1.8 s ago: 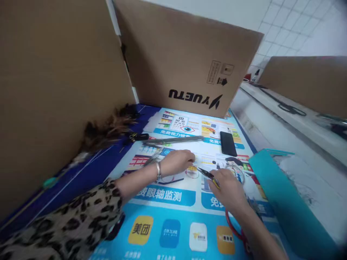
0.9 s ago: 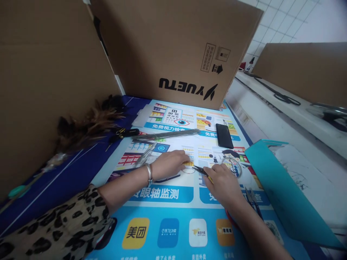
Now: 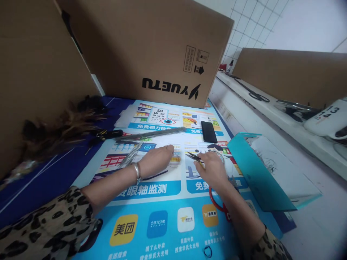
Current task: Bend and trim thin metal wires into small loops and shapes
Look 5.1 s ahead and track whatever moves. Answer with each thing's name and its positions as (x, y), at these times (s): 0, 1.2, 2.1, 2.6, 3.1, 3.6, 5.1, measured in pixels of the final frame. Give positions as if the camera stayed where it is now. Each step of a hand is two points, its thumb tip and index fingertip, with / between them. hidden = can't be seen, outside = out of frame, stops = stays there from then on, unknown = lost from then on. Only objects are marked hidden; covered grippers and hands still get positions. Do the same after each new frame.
red-handled scissors: (217, 200) (216, 189) (185, 175) (187, 167) (181, 169) stops
thin metal wire piece: (177, 150) (178, 151) (167, 140) (171, 142) (167, 154) (170, 161) (171, 164)
left hand: (170, 155)/(170, 155) (175, 153)/(176, 150) (161, 139)/(164, 136) (166, 140)/(168, 139) (162, 152)/(163, 151) (165, 159)/(165, 164) (166, 167)/(167, 172)
right hand: (198, 161)/(199, 155) (222, 182)/(224, 184) (193, 184)/(190, 175) (194, 174)/(194, 171) (175, 159)/(172, 159) (176, 163)/(174, 165) (176, 168)/(172, 168)

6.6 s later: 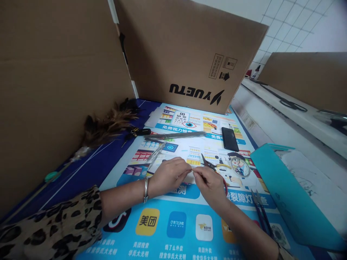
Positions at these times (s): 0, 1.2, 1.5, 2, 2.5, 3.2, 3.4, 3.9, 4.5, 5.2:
left hand: (188, 171)/(191, 171) (192, 168)/(192, 175) (192, 170)/(192, 173) (190, 170)/(192, 174) (189, 164)/(189, 168) (189, 166)/(191, 170) (189, 167)/(191, 170) (187, 169)/(192, 169) (187, 167)/(191, 168) (191, 163)/(191, 169)
right hand: (197, 174)/(191, 171) (198, 172)/(195, 171) (198, 171)/(195, 172) (198, 172)/(196, 176) (202, 166)/(196, 169) (200, 167)/(198, 173) (200, 167)/(198, 173) (199, 169)/(196, 175) (198, 169)/(194, 174) (203, 164)/(199, 167)

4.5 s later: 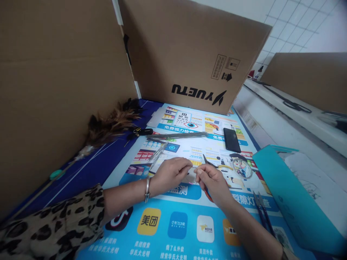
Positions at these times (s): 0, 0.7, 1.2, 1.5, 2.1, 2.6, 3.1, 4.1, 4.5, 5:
left hand: (189, 168)/(192, 169) (193, 164)/(193, 170) (191, 161)/(191, 167) (192, 162)/(190, 168) (194, 167)/(192, 172) (194, 167)/(191, 173) (193, 166)/(191, 173) (192, 170)/(195, 174) (192, 170)/(196, 173) (191, 161)/(191, 165)
right hand: (200, 169)/(196, 175) (205, 165)/(201, 168) (206, 165)/(201, 168) (198, 173)/(200, 159) (192, 182)/(194, 162) (194, 181)/(195, 163) (192, 183)/(195, 162) (201, 173)/(197, 173) stops

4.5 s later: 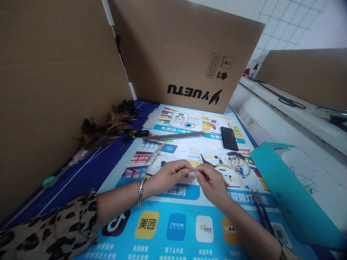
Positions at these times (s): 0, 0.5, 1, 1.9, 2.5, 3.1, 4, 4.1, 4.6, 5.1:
left hand: (189, 170)/(193, 173) (187, 161)/(188, 165) (188, 162)/(188, 166) (190, 166)/(189, 174) (190, 167)/(188, 175) (187, 161)/(188, 166) (190, 169)/(189, 176) stops

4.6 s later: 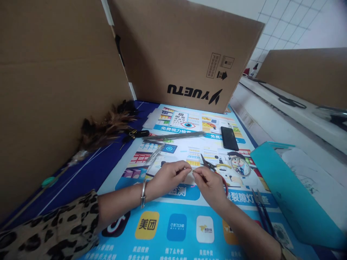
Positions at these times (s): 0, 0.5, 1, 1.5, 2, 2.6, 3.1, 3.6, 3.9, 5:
thin metal wire piece: (192, 170) (192, 170) (193, 168) (192, 170) (193, 170) (195, 169) (193, 168) (193, 169) (192, 170) (191, 160)
left hand: (189, 171)/(192, 173) (188, 171)/(190, 175) (189, 170)/(192, 170) (188, 173)/(194, 173) (188, 174)/(192, 175) (191, 168)/(192, 174) (190, 166)/(188, 170) (190, 167)/(190, 173) (190, 167)/(190, 173) (178, 164)/(176, 163)
right hand: (196, 174)/(193, 176) (197, 175)/(192, 177) (197, 173)/(195, 169) (197, 174)/(192, 173) (197, 175)/(192, 174) (200, 167)/(202, 171) (199, 169)/(198, 175) (198, 171)/(196, 175) (197, 172)/(196, 177) (202, 165)/(201, 166)

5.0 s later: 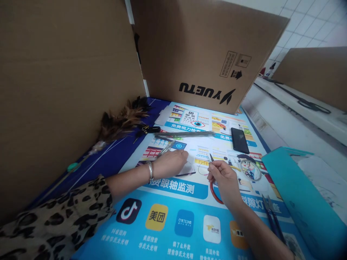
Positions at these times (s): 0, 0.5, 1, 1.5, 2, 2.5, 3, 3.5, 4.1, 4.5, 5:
thin metal wire piece: (201, 160) (200, 165) (204, 169) (202, 169) (203, 170) (202, 170) (200, 170) (200, 172) (201, 168) stops
left hand: (188, 162)/(185, 161) (196, 164)/(193, 166) (202, 168)/(202, 178) (197, 165)/(197, 173) (199, 168)/(201, 172) (199, 167)/(198, 174) (198, 168)/(195, 176) (199, 170)/(195, 176) (198, 165)/(198, 172) (198, 169)/(196, 176) (201, 168)/(200, 175)
right hand: (212, 166)/(211, 166) (207, 168)/(204, 170) (210, 167)/(208, 169) (208, 171)/(206, 173) (208, 170)/(205, 176) (206, 171)/(204, 178) (204, 173)/(201, 175) (204, 175)/(203, 180) (207, 171)/(206, 177) (205, 173)/(203, 177) (207, 170)/(205, 175)

